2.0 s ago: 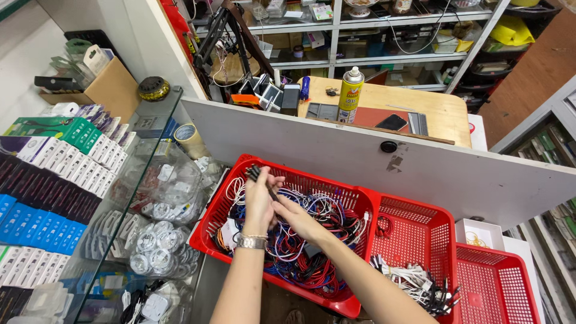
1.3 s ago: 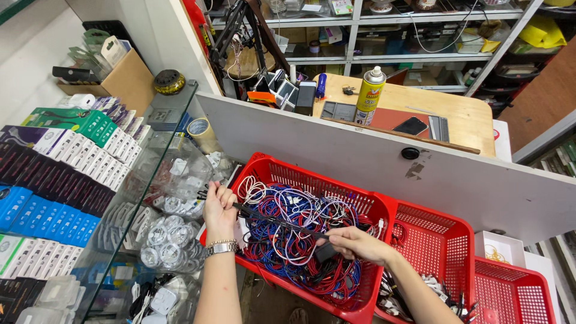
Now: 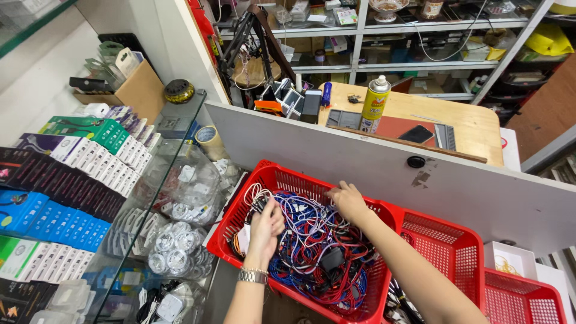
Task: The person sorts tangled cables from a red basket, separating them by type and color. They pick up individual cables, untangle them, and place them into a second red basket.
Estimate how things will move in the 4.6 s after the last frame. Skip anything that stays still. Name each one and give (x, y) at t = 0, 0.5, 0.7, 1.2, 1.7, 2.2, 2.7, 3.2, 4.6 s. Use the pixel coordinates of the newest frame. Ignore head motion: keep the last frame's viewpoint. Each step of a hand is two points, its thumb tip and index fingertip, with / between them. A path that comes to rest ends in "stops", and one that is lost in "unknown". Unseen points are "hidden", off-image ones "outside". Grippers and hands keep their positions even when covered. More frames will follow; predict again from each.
bundle of short black cables: (265, 209) (283, 207) (288, 206) (306, 229) (302, 227) (293, 210) (268, 209) (250, 251) (223, 237)
short black cable: hidden (320, 178) (307, 193) (313, 206) (308, 220) hidden hidden hidden hidden
left hand: (271, 199)/(277, 211) (299, 198)/(309, 202) (296, 187)/(307, 192) (306, 205)/(320, 209) (293, 197)/(305, 196) (291, 197)/(301, 197) (281, 201)/(285, 210) (207, 213)/(217, 221) (224, 221)/(229, 234)
right hand: (339, 202)/(329, 193) (320, 183)/(320, 186) (314, 200)/(317, 206) (324, 205)/(325, 208) (329, 255)/(326, 256) (319, 260)/(312, 258) (296, 194)/(291, 181) (305, 269)/(298, 278) (266, 244)/(255, 226)

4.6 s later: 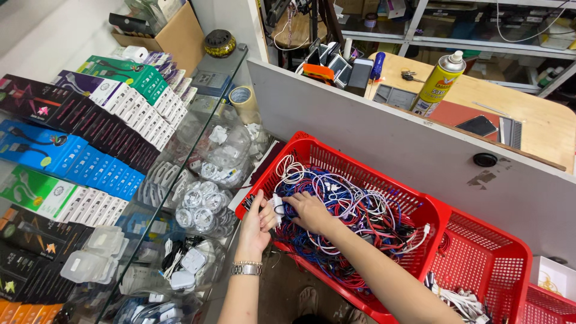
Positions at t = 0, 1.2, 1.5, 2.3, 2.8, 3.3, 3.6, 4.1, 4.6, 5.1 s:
bundle of short black cables: (256, 207) (288, 200) (301, 204) (297, 209) (258, 213) (292, 193) (293, 190) (290, 189) (292, 187) (309, 184)
short black cable: hidden hidden hidden hidden hidden hidden (375, 158) (355, 179) (354, 184) (375, 153)
left hand: (258, 191)/(262, 205) (293, 183)/(294, 198) (308, 187)/(308, 202) (301, 189)/(302, 203) (241, 171)/(246, 186) (298, 181)/(298, 196) (298, 176)/(300, 189) (296, 175)/(297, 188) (298, 172)/(299, 186) (316, 169)/(316, 182)
right hand: (295, 220)/(287, 200) (358, 224)/(359, 210) (350, 232)/(348, 224) (366, 221)/(362, 214) (380, 233)/(385, 228) (358, 187)/(358, 184) (376, 155)/(372, 160) (354, 169)/(351, 177) (361, 194)/(350, 185) (390, 161)/(383, 150)

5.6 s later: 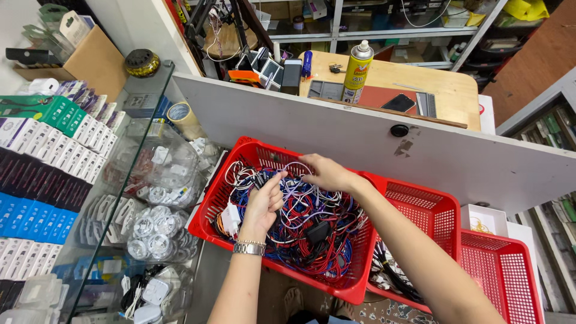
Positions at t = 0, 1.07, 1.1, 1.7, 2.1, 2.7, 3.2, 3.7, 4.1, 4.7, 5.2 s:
bundle of short black cables: (265, 187) (264, 189) (265, 191) (266, 189) (245, 185) (294, 179) (301, 179) (329, 196) (346, 209) (433, 226) (437, 227)
left hand: (277, 176)/(285, 175) (200, 163)/(209, 163) (199, 164)/(208, 165) (183, 174)/(197, 174) (236, 160)/(248, 164) (298, 162)/(305, 176) (303, 163)/(313, 178) (343, 201)/(336, 196) (364, 190)/(345, 202) (454, 203)/(438, 213) (454, 221)/(450, 221)
right hand: (299, 179)/(293, 158) (346, 195)/(357, 207) (347, 195)/(357, 208) (352, 190)/(344, 184) (337, 201)/(335, 200) (300, 182)/(304, 176) (309, 157)/(310, 149) (320, 179)/(313, 185) (403, 180)/(397, 182) (464, 221)/(463, 218) (471, 225)/(469, 223)

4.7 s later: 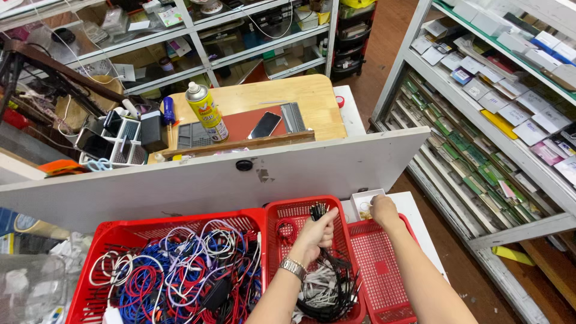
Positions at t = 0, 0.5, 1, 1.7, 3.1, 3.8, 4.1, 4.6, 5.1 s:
bundle of short black cables: (324, 238) (334, 234) (308, 226) (206, 259) (223, 253) (231, 249) (221, 255) (216, 248) (200, 249)
left hand: (336, 208)/(325, 223) (345, 222)/(343, 223) (326, 218)/(326, 217) (219, 241)/(218, 254) (239, 265)/(239, 247) (230, 254)/(232, 263) (217, 263)/(216, 259) (210, 252)/(215, 259) (198, 250)/(208, 253)
right hand: (372, 206)/(372, 203) (379, 207)/(378, 206) (331, 217)/(332, 220) (228, 238)/(217, 242) (212, 236)/(222, 240) (225, 220)/(221, 215) (218, 265)/(201, 238) (216, 260)/(223, 262) (248, 235)/(253, 256)

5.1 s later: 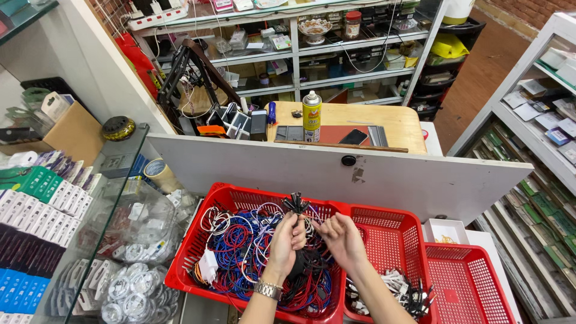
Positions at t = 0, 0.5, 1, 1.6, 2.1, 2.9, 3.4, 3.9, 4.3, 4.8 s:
bundle of short black cables: (296, 216) (310, 219) (292, 209) (308, 206) (306, 209) (369, 241) (386, 267) (377, 298) (369, 297) (369, 297)
left hand: (294, 216)/(301, 221) (304, 222)/(306, 218) (289, 211)/(292, 213) (303, 209)/(306, 209) (302, 212)/(296, 208) (356, 256)/(357, 250) (357, 265)/(357, 253) (354, 280)/(361, 276) (355, 243)/(356, 242) (246, 225)/(249, 226)
right hand: (336, 215)/(338, 233) (330, 210)/(315, 200) (312, 222)/(318, 212) (325, 210)/(317, 190) (306, 205)/(312, 189) (383, 245)/(375, 239) (412, 272)/(409, 271) (400, 300)/(403, 290) (361, 248)/(363, 246) (294, 233)/(293, 227)

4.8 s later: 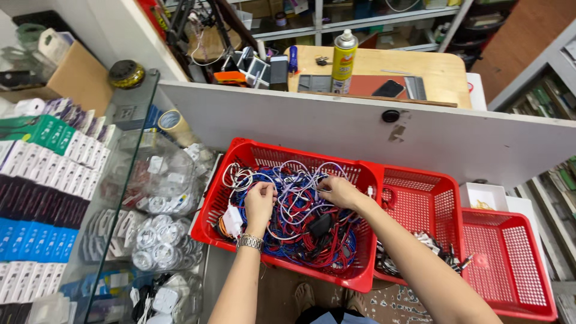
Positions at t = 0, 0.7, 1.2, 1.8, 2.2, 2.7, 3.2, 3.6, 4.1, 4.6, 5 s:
pale lavender cable: (301, 184) (294, 177) (291, 161) (310, 189) (311, 182) (310, 177) (297, 189) (297, 185) (280, 185) (292, 186) (303, 183)
left hand: (272, 185)/(274, 186) (257, 192)/(260, 192) (285, 186)/(276, 183) (229, 155)/(235, 156) (296, 196)/(295, 195) (318, 200)/(314, 202) (304, 210)/(298, 210) (299, 206)/(297, 206) (267, 193)/(293, 194) (250, 185)/(254, 194) (276, 184)/(289, 184)
right hand: (320, 194)/(319, 188) (300, 165)/(306, 164) (306, 159)/(304, 160) (318, 183)/(323, 183) (325, 188)/(336, 190) (331, 176)/(330, 172) (293, 184)/(288, 185) (294, 173)/(290, 173) (283, 181)/(279, 176) (325, 196)/(330, 192) (337, 185)/(336, 180)

